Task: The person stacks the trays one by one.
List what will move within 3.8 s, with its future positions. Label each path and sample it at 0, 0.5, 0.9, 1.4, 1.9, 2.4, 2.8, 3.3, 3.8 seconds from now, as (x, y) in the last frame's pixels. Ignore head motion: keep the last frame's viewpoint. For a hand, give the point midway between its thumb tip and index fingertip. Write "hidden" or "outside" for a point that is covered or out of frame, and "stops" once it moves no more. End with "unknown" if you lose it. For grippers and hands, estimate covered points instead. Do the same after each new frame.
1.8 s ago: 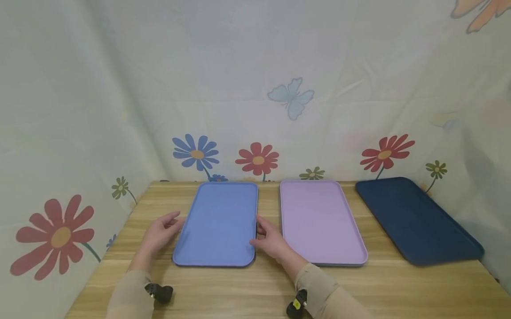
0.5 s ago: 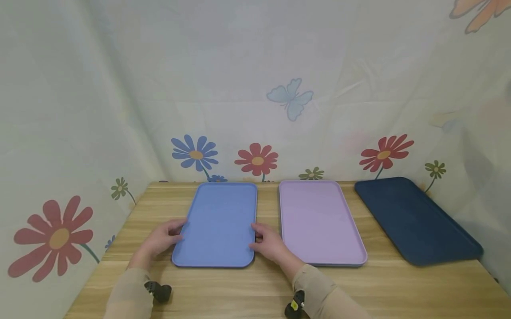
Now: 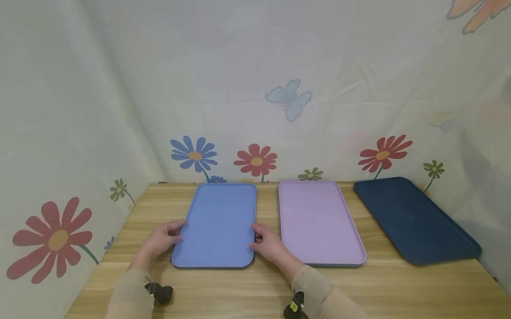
light blue tray: (219, 223) (219, 222) (220, 223) (220, 222) (224, 221) (232, 217) (241, 213) (256, 210) (267, 211)
left hand: (182, 227) (181, 228) (182, 229) (182, 227) (185, 225) (190, 221) (199, 219) (214, 217) (225, 217)
right hand: (246, 233) (248, 230) (250, 229) (250, 227) (255, 224) (265, 220) (275, 217) (290, 213) (301, 214)

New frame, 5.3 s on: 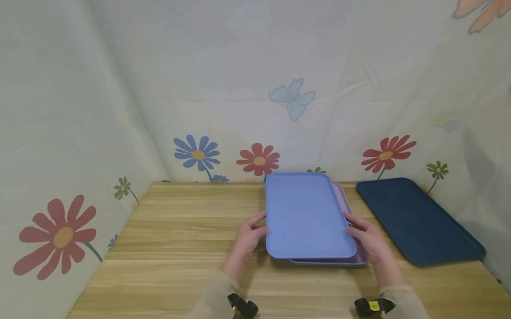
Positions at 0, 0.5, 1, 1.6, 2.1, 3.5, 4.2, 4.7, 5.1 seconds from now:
light blue tray: (306, 214) (313, 216) (317, 217) stops
left hand: (263, 219) (270, 220) (274, 221) (279, 221) stops
right hand: (336, 219) (345, 221) (348, 222) (351, 223) stops

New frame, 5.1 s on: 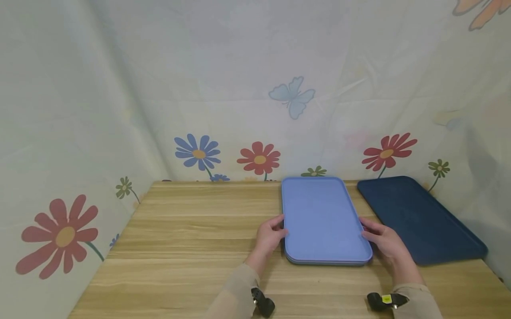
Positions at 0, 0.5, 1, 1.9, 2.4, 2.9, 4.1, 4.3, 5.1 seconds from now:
left hand: (280, 221) (278, 219) (285, 217) (306, 227) (309, 230) (314, 233) (330, 243) (332, 245) (342, 252)
right hand: (352, 224) (355, 220) (366, 220) (358, 235) (356, 238) (357, 237) (389, 233) (394, 235) (393, 245)

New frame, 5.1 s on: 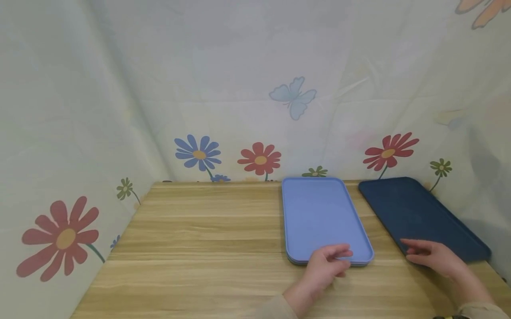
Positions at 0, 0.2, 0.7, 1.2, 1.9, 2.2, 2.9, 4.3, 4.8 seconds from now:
dark navy tray: (420, 219) (420, 221) (420, 228) (418, 233) stops
left hand: (343, 253) (348, 259) (361, 270) (367, 272) (374, 270) (376, 270) (380, 270) (381, 267) (384, 267)
right hand: (395, 245) (394, 249) (388, 257) (385, 260) (418, 235) (427, 228) unknown

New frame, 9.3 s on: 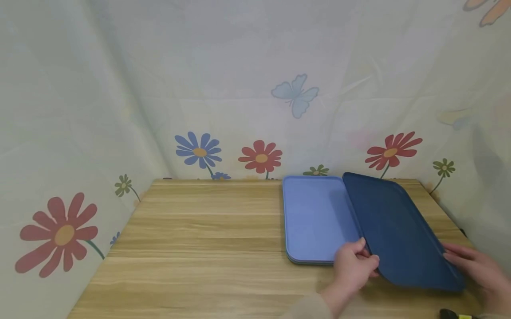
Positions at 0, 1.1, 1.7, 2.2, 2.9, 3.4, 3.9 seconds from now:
dark navy tray: (397, 229) (365, 214) (348, 211) (333, 209) (324, 210) (324, 213) hidden
left hand: (365, 246) (321, 229) (304, 226) (290, 222) (282, 224) (282, 228) unknown
right hand: (431, 245) (394, 228) (382, 225) (367, 221) (358, 221) (357, 222) unknown

